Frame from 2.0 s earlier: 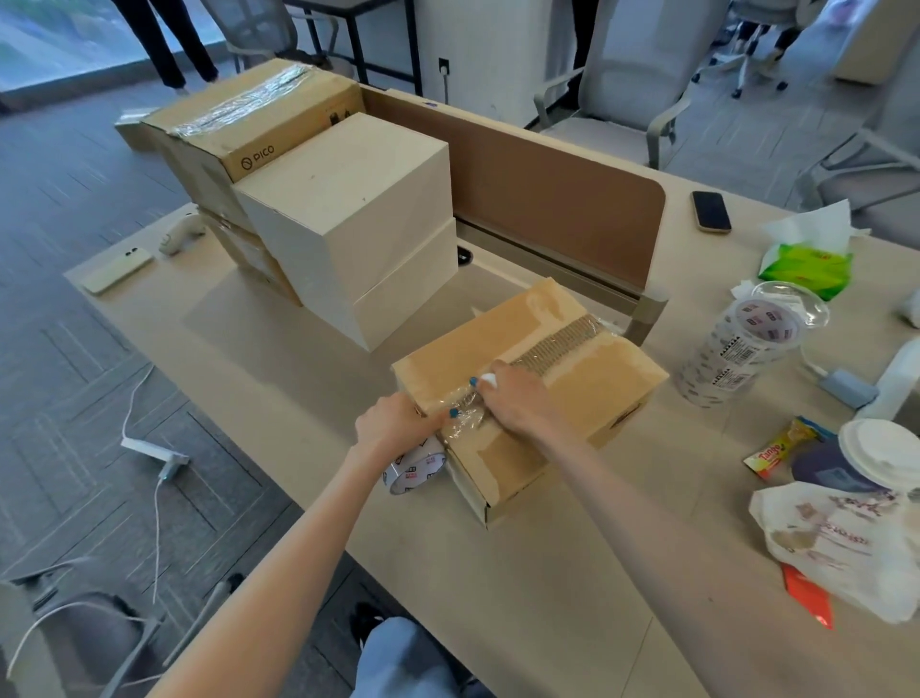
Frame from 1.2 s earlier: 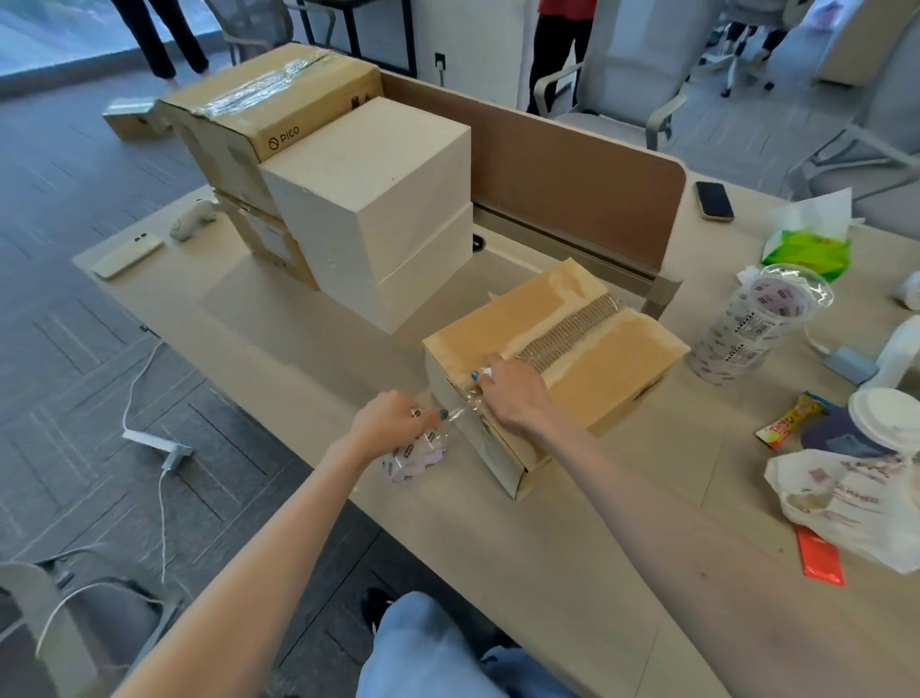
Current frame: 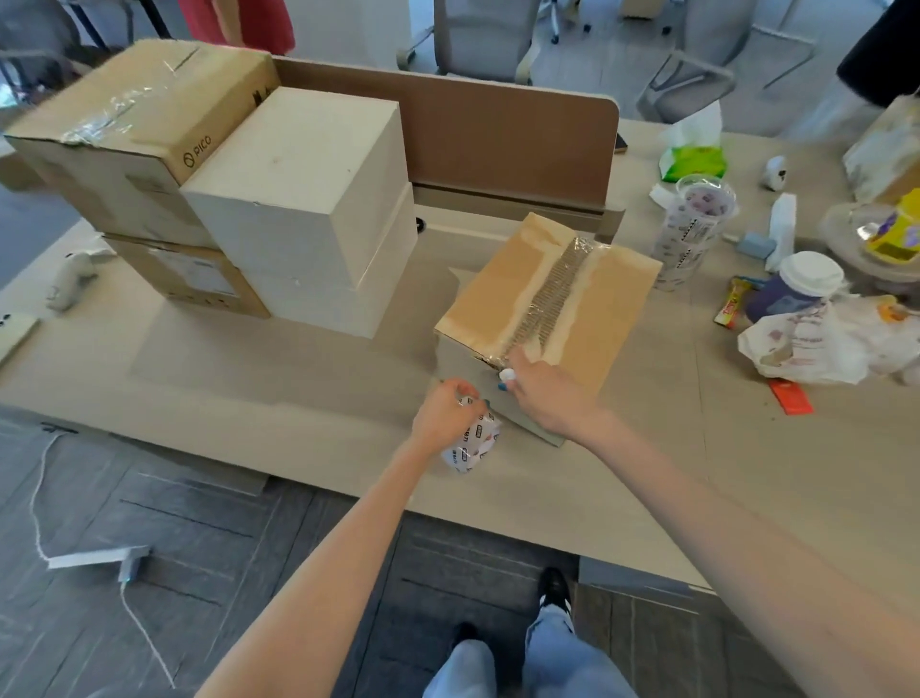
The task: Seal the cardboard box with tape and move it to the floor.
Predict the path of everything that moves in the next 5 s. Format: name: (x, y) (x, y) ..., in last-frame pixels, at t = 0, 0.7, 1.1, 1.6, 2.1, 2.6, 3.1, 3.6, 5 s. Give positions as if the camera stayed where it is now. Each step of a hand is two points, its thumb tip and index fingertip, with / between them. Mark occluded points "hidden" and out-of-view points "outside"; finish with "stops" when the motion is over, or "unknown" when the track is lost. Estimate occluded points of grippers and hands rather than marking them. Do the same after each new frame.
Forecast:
roll of clear packing tape: (469, 439) (465, 438) (461, 425) (440, 423) (449, 414) (454, 410) (410, 398) (380, 388) (394, 394)
small white box cutter: (507, 376) (506, 359) (505, 350) (501, 358) (496, 366) (484, 371) (435, 376) (423, 380) hidden
left hand: (485, 403)/(477, 396) (483, 404)/(474, 395) (469, 398)/(464, 386) (451, 394)/(440, 383) (440, 372)/(458, 373) (459, 391)/(462, 366) (415, 388)/(411, 347) (408, 392)/(405, 368) (516, 327)/(492, 294)
right hand: (510, 378)/(516, 363) (534, 406)/(531, 390) (501, 355)/(514, 336) (513, 382)/(510, 341) (499, 367)/(502, 374) (486, 370)/(487, 376) (503, 346)/(504, 349) (492, 375)/(513, 315) (591, 345)/(638, 316)

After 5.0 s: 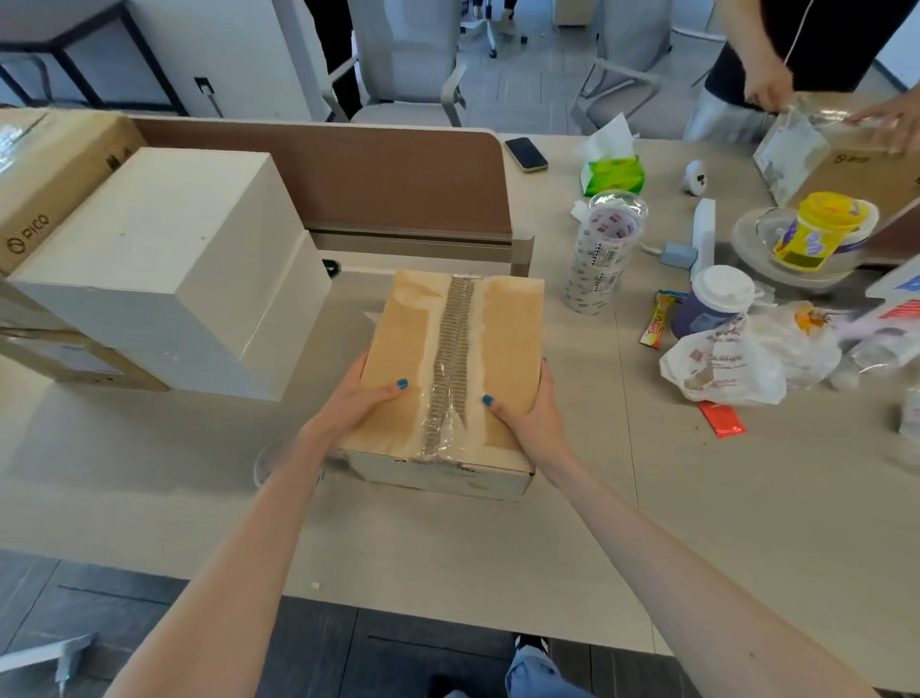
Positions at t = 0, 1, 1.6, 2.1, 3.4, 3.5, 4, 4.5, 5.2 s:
cardboard box with torn taped seam: (450, 381) (386, 287) outside outside outside outside outside outside (28, 391)
left hand: (407, 388)/(384, 351) (311, 333)/(259, 263) outside unknown
right hand: (486, 401)/(539, 359) (453, 316)/(511, 227) outside outside outside outside outside outside (27, 408)/(60, 391)

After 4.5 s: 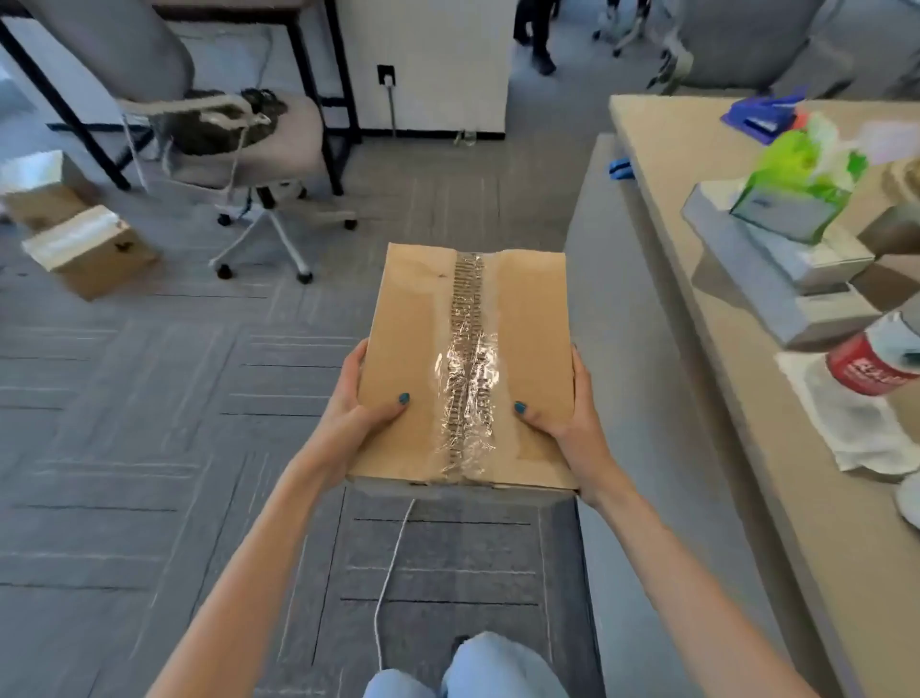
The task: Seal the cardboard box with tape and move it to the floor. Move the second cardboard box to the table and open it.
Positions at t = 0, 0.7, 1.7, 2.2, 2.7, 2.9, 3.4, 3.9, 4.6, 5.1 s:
cardboard box with torn taped seam: (466, 371) (517, 500) (525, 522) (524, 527) (528, 517) (532, 510) (536, 498) (545, 500) stops
left hand: (408, 402)/(375, 342) (481, 502)/(472, 461) (494, 529)/(487, 492) (501, 577)/(508, 513) (503, 570)/(511, 519) (512, 564)/(518, 514) (524, 551)/(526, 503) (525, 533)/(524, 505) (570, 384)/(561, 388) outside/(918, 368)
right hand: (516, 409)/(566, 346) (542, 527)/(578, 495) (542, 547)/(576, 522) (522, 579)/(549, 527) (543, 576)/(550, 522) (555, 568)/(556, 514) (571, 538)/(562, 500) (564, 545)/(551, 511) (638, 419)/(620, 410) outside

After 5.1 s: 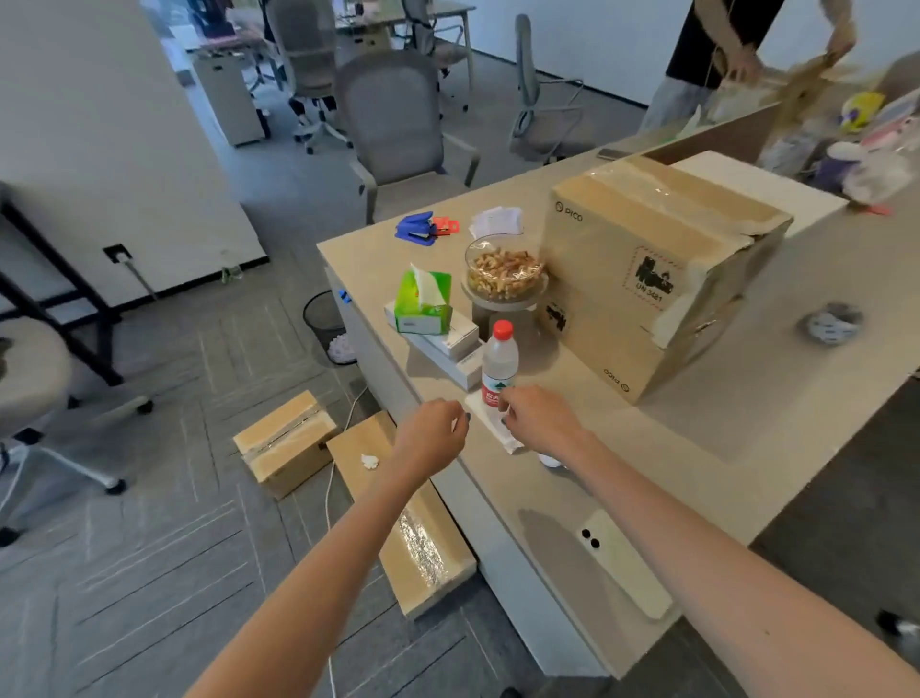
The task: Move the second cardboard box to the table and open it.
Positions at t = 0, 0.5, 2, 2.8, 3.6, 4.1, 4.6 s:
PICO cardboard box with shiny tape: (664, 242) (664, 242) (627, 252) (625, 258) (745, 92) (831, 64) (837, 157)
left hand: (466, 411)/(459, 424) (623, 424)/(619, 431) (688, 203)/(665, 189) (666, 202)/(618, 189) outside outside outside/(918, 75)
right hand: (510, 410)/(506, 408) (692, 433)/(689, 434) (751, 189)/(747, 179) (723, 197)/(725, 185) outside/(917, 28) outside outside

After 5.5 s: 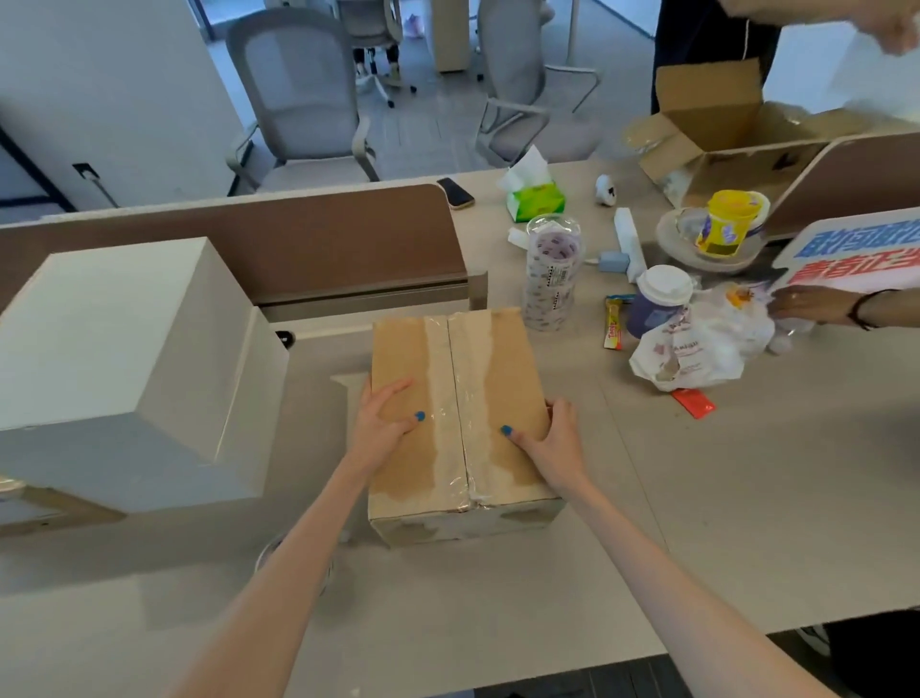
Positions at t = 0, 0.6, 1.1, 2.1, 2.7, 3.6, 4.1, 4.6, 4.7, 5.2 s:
PICO cardboard box with shiny tape: (460, 425) (460, 426) (458, 429) (440, 416) (461, 409) (450, 395) (447, 392) (445, 405) (447, 406) (451, 419)
left hand: (417, 418)/(414, 380) (447, 463)/(416, 403) (433, 498)/(401, 420) (361, 431)/(340, 387) (377, 443)/(379, 386) (384, 427)/(394, 390) (429, 387)/(430, 384) (420, 416)/(423, 421) (414, 441)/(429, 434) (430, 481)/(425, 479)
right hand: (505, 430)/(537, 407) (490, 450)/(518, 394) (494, 494)/(512, 406) (525, 457)/(526, 412) (547, 435)/(532, 381) (515, 420)/(498, 381) (485, 379)/(479, 376) (492, 433)/(480, 429) (496, 457)/(483, 439) (487, 478)/(493, 481)

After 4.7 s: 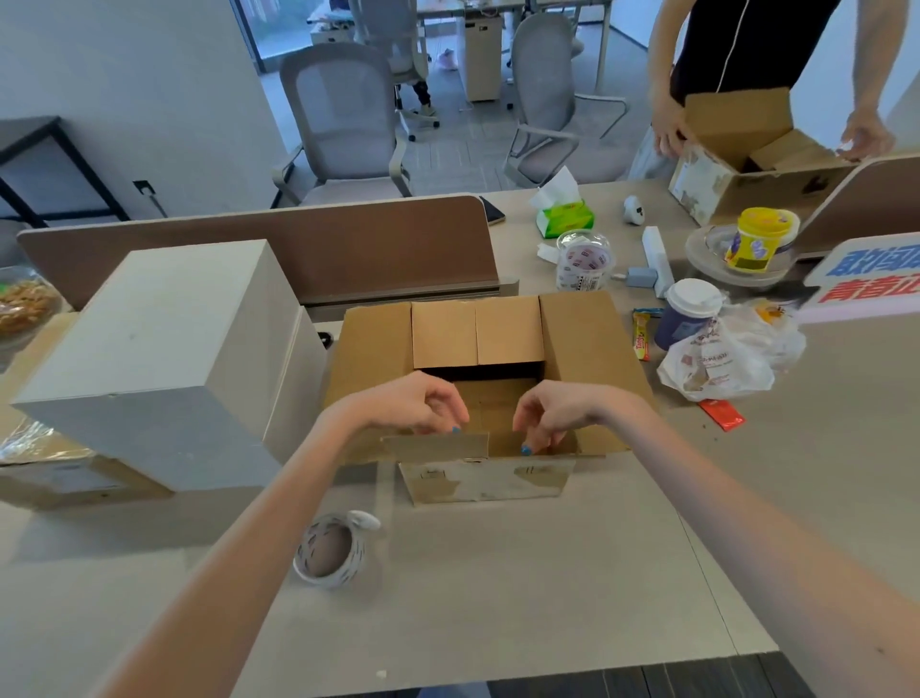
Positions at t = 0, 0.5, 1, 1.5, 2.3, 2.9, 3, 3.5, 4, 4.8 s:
PICO cardboard box with shiny tape: (482, 397) (484, 412) (489, 434) (486, 434) (489, 429) (488, 423) (487, 428) (494, 429) (490, 415) (490, 427)
left hand: (451, 427)/(465, 421) (462, 470)/(457, 468) (472, 487)/(458, 493) (464, 429)/(461, 431) (452, 376)/(471, 322) (461, 358)/(470, 326) (458, 354)/(471, 327) (470, 289)/(469, 282) (469, 310)/(470, 284) (451, 323)/(452, 323)
right hand: (527, 448)/(515, 432) (517, 471)/(523, 474) (510, 485)/(530, 493) (506, 422)/(508, 418) (524, 373)/(502, 315) (527, 363)/(511, 327) (533, 372)/(517, 337) (534, 309)/(518, 290) (500, 314)/(502, 290) (486, 321)/(491, 320)

